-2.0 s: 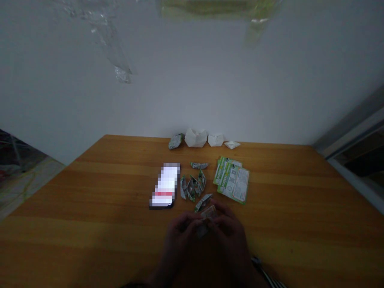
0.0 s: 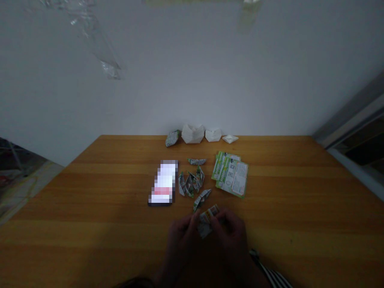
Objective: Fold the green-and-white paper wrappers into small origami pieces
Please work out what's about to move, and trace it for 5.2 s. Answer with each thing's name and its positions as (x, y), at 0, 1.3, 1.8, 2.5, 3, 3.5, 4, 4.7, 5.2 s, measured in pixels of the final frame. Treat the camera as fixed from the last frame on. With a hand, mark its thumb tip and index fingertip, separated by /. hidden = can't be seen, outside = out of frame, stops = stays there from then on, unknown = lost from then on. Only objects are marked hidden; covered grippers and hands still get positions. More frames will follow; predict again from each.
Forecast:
partly folded green-and-white paper wrapper: (208, 221) (208, 221) (209, 220) (207, 224) (207, 227) (198, 221) (197, 218) (201, 220) (203, 226)
left hand: (200, 214)/(203, 231) (200, 215)/(206, 220) (206, 216)/(206, 229) (199, 210)/(206, 222) (204, 215)/(206, 225) (197, 211)/(204, 213) (196, 207)/(201, 213) (200, 212)/(207, 211) (201, 211)/(208, 214)
right hand: (212, 218)/(213, 225) (207, 219)/(214, 200) (209, 218)/(216, 203) (217, 235)/(207, 226) (208, 220)/(205, 216) (211, 232)/(199, 220) (206, 233)/(195, 222) (204, 220)/(203, 222) (204, 221)/(204, 226)

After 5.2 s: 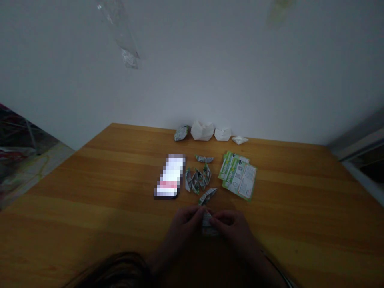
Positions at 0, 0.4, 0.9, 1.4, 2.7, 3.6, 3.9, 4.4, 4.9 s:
partly folded green-and-white paper wrapper: (208, 224) (209, 228) (208, 227) (209, 216) (209, 215) (208, 212) (208, 204) (208, 211) (208, 210)
left hand: (207, 209)/(214, 213) (207, 210)/(210, 223) (207, 215)/(207, 224) (207, 217)/(212, 200) (201, 217)/(208, 218) (210, 212)/(200, 199) (203, 208)/(202, 192) (210, 218)/(210, 205) (198, 220)/(208, 206)
right hand: (209, 219)/(208, 223) (208, 222)/(210, 229) (209, 218)/(209, 223) (212, 215)/(209, 209) (221, 224)/(214, 220) (215, 212)/(218, 202) (221, 208)/(212, 210) (214, 221)/(211, 210) (218, 219)/(210, 212)

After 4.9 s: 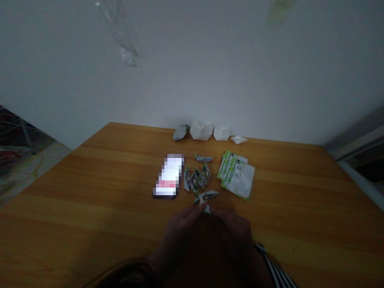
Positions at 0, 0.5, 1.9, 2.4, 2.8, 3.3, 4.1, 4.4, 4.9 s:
partly folded green-and-white paper wrapper: (207, 210) (209, 215) (214, 214) (214, 220) (215, 221) (215, 218) (213, 227) (205, 214) (208, 220)
left hand: (197, 220)/(207, 205) (199, 214)/(205, 219) (209, 223)/(217, 206) (210, 225)/(219, 209) (207, 218)/(211, 202) (208, 216)/(213, 204) (213, 227)/(213, 209) (204, 209)/(199, 209) (210, 234)/(213, 208)
right hand: (217, 218)/(209, 211) (211, 222)/(211, 213) (214, 213)/(210, 211) (216, 213)/(213, 223) (218, 211)/(214, 214) (218, 211)/(216, 201) (215, 218)/(212, 211) (215, 216)/(214, 201) (212, 232)/(210, 212)

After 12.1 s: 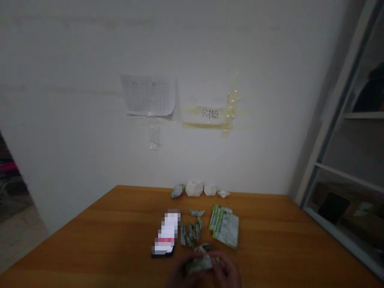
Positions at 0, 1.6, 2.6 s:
left hand: (204, 272)/(203, 257) (202, 266)/(200, 257) (202, 266)/(203, 286)
right hand: (211, 260)/(207, 260) (206, 266)/(204, 259) (206, 264)/(202, 275)

